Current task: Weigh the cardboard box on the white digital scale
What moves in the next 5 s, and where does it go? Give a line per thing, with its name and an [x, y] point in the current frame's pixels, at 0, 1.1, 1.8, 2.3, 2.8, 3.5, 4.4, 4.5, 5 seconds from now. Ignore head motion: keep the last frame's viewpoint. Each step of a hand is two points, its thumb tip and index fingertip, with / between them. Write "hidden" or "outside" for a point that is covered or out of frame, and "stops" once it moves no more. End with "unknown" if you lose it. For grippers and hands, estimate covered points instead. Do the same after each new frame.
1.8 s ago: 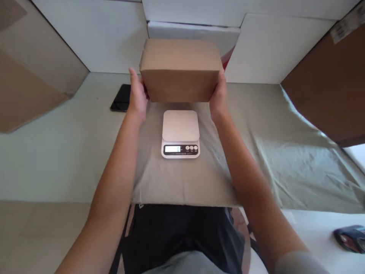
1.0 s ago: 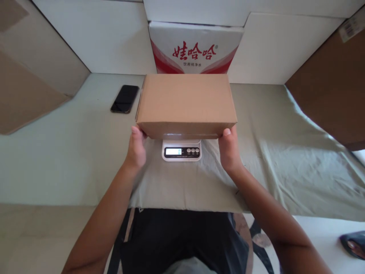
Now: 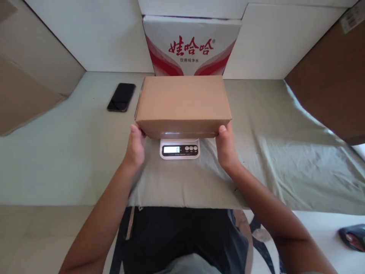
left hand: [127, 122]/[153, 117] [127, 124]/[155, 117] [126, 123]/[155, 117] [128, 121]/[155, 111] [128, 122]/[152, 109] [124, 122]/[148, 105] [128, 120]/[149, 101] stops
right hand: [221, 125]/[210, 104] [221, 124]/[212, 105] [220, 125]/[212, 108] [221, 124]/[213, 106] [235, 121]/[226, 101] [235, 117]/[225, 102] [235, 115]/[222, 99] [235, 114]/[223, 98] [231, 116]/[214, 104]

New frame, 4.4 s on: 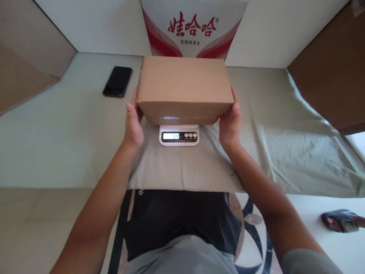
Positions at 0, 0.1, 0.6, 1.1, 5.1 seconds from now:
small brown cardboard box: [185, 90] [185, 90] [185, 90] [185, 90] [183, 68]
left hand: [126, 102]/[147, 85] [125, 102]/[148, 86] [125, 101]/[146, 85] [128, 101]/[152, 89] [137, 66]/[162, 63]
right hand: [236, 101]/[223, 85] [236, 100]/[224, 85] [232, 102]/[215, 91] [234, 101]/[213, 90] unknown

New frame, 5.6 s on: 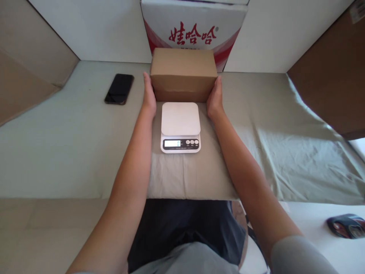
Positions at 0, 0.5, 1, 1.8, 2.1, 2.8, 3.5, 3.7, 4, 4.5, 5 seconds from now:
small brown cardboard box: [184, 75] [190, 70] [184, 92] [184, 96] stops
left hand: [144, 66]/[164, 70] [131, 83]/[155, 81] [120, 127]/[150, 108] [119, 126]/[152, 109] [119, 124]/[151, 108] [123, 122]/[152, 115] [118, 125]/[150, 107] [118, 124]/[151, 107] [115, 125]/[151, 107] [113, 126]/[150, 105] [103, 115]/[144, 100]

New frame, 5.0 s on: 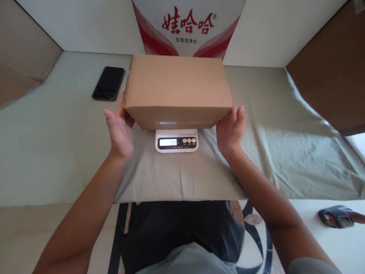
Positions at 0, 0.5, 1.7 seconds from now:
left hand: [87, 113]/[136, 96] [86, 112]/[131, 92] [108, 127]/[146, 103]
right hand: [241, 103]/[217, 91] [239, 102]/[220, 91] [237, 108]/[209, 89]

